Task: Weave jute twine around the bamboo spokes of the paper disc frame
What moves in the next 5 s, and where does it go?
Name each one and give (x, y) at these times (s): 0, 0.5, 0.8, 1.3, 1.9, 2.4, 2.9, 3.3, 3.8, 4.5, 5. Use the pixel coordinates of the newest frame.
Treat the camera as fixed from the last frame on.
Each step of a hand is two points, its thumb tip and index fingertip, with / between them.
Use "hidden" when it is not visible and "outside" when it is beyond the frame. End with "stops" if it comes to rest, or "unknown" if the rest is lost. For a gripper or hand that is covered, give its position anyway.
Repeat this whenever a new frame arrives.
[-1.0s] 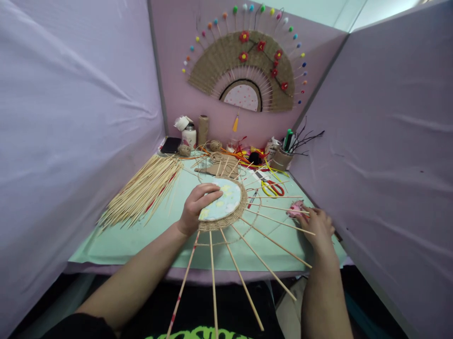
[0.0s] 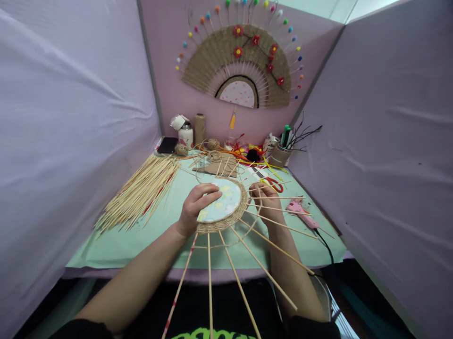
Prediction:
paper disc frame with bamboo spokes: (225, 202) (224, 201) (223, 201) (219, 196) (220, 197) (210, 188) (206, 183) stops
jute twine strand: (259, 199) (258, 199) (258, 198) (260, 196) (254, 196) (251, 187) (246, 188) stops
left hand: (219, 208)/(224, 194) (218, 208)/(223, 193) (218, 207)/(223, 193) (215, 205)/(218, 189) (212, 201)/(216, 190) (209, 190)/(210, 184) stops
right hand: (253, 185)/(252, 189) (254, 187)/(251, 191) (257, 186)/(255, 190) (267, 188)/(265, 191) (247, 191)/(246, 191) (268, 185)/(272, 181) (248, 174)/(250, 167) (245, 175)/(249, 170) stops

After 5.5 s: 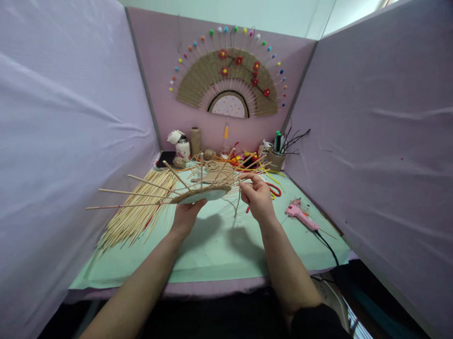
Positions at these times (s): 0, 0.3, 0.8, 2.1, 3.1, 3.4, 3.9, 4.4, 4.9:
pink hot glue gun: (300, 215) (300, 215) (296, 212) (262, 195) (258, 195) stops
jute twine strand: (238, 198) (232, 196) (229, 196) (228, 198) (229, 195) stops
left hand: (206, 199)/(203, 194) (200, 194)/(197, 188) (199, 193)/(195, 187) (200, 197)/(198, 189) stops
right hand: (239, 182)/(240, 178) (253, 191)/(252, 181) (296, 218)/(302, 213) (262, 209)/(251, 205) (258, 207)/(250, 205) stops

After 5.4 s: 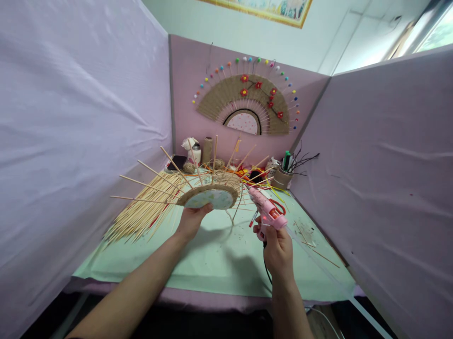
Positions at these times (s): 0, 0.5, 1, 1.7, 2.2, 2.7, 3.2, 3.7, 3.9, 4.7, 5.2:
paper disc frame with bamboo spokes: (209, 197) (209, 197) (208, 197) (209, 206) (218, 211) (221, 212) (222, 214) (222, 214) (222, 214) (225, 218) (232, 226)
pink hot glue gun: (268, 209) (268, 209) (290, 213) (315, 243) stops
jute twine strand: (238, 205) (238, 205) (237, 204) (243, 213) (256, 211) (257, 215) (256, 215) (262, 208) (263, 208) (264, 215) (264, 223)
left hand: (212, 205)/(209, 197) (211, 205)/(209, 197) (211, 204)/(208, 196) (211, 208)/(213, 199) (211, 212)/(217, 203) (214, 219)/(218, 207) (214, 217)/(222, 209) (216, 219)/(222, 208) (215, 217)/(222, 207) (215, 220)/(224, 211) (225, 229)/(233, 219)
right hand: (267, 222)/(258, 223) (266, 222)/(258, 223) (288, 222)/(281, 223) (269, 216)/(264, 205) (259, 206)/(260, 210) (256, 204)/(257, 207) (257, 204)/(259, 206) (286, 200)/(284, 199) (289, 201)/(289, 199) (268, 203)/(271, 202) (243, 205)/(245, 205)

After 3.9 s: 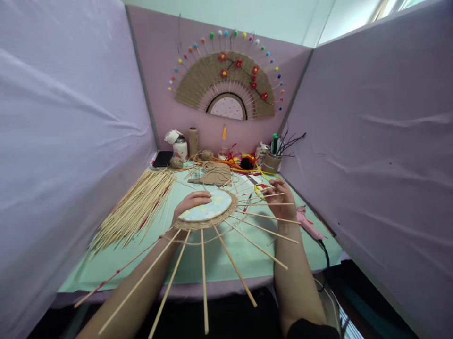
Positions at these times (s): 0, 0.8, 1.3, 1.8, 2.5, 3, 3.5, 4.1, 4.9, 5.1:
paper disc frame with bamboo spokes: (211, 206) (215, 210) (221, 218) (216, 213) (220, 207) (216, 205) (218, 208) stops
jute twine strand: (253, 195) (255, 201) (255, 209) (252, 203) (253, 205) (245, 201) (247, 205) stops
left hand: (203, 211)/(210, 200) (205, 214)/(213, 203) (215, 222)/(222, 211) (209, 214)/(214, 204) (207, 205)/(218, 202) (214, 208)/(207, 188) (216, 211)/(213, 194) stops
right hand: (277, 185)/(277, 182) (257, 189)/(260, 188) (233, 195)/(236, 194) (255, 185)/(256, 183) (247, 191)/(246, 188) (248, 189)/(248, 189) (247, 192)/(246, 192) stops

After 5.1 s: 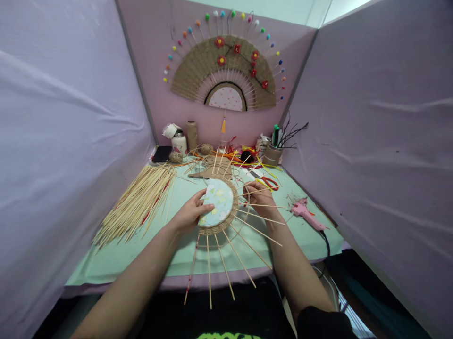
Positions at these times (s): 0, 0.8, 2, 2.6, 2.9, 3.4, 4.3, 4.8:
paper disc frame with bamboo spokes: (219, 203) (219, 204) (218, 208) (212, 201) (207, 199) (205, 200) (207, 202) (210, 206)
pink hot glue gun: (305, 213) (305, 213) (305, 213) (305, 213) (305, 213) (304, 211) (327, 193) (264, 199)
jute twine strand: (248, 199) (249, 199) (252, 203) (243, 189) (240, 186) (237, 197) (237, 196) (239, 201)
left hand: (217, 206)/(214, 189) (217, 206)/(213, 189) (216, 210)/(215, 192) (209, 203)/(210, 191) (201, 202)/(207, 184) (196, 203)/(207, 184) (199, 205)/(208, 186) (202, 208)/(213, 189)
right hand: (245, 187)/(246, 187) (247, 186)/(246, 187) (247, 190)/(248, 176) (250, 182)/(249, 183) (246, 186)/(244, 186) (304, 205)/(305, 199) (324, 197)/(313, 197) (268, 205)/(263, 214)

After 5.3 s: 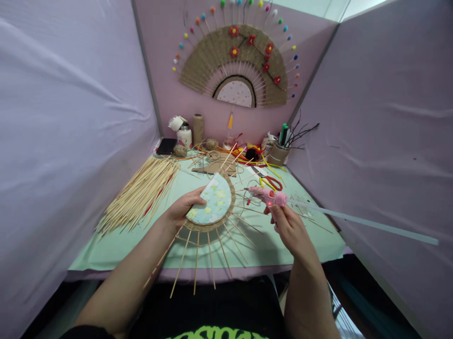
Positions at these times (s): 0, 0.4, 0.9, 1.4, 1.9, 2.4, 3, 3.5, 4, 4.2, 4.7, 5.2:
pink hot glue gun: (269, 198) (268, 198) (268, 198) (268, 197) (299, 195) (301, 208) (305, 213) stops
jute twine strand: (243, 199) (244, 199) (243, 199) (244, 199) (241, 196) (243, 194) (252, 195) (251, 198) (250, 197) (248, 196) (245, 192) (249, 191)
left hand: (207, 204)/(219, 185) (207, 204)/(219, 186) (207, 204)/(219, 185) (207, 204)/(219, 186) (204, 200)/(215, 183) (200, 195)/(213, 181) (203, 201)/(219, 186) (204, 202)/(219, 187) (204, 201)/(218, 186) (203, 199)/(218, 185) (202, 195)/(216, 187) (205, 200)/(221, 191)
right hand: (272, 204)/(266, 214) (272, 205)/(267, 215) (271, 205)/(267, 215) (271, 204)/(267, 216) (299, 201)/(290, 206) (301, 208)/(307, 206) (253, 183)/(251, 184) (249, 185)/(249, 189) (247, 187)/(246, 190) (248, 184)/(245, 186) (255, 185)/(261, 180) (252, 192)/(251, 178)

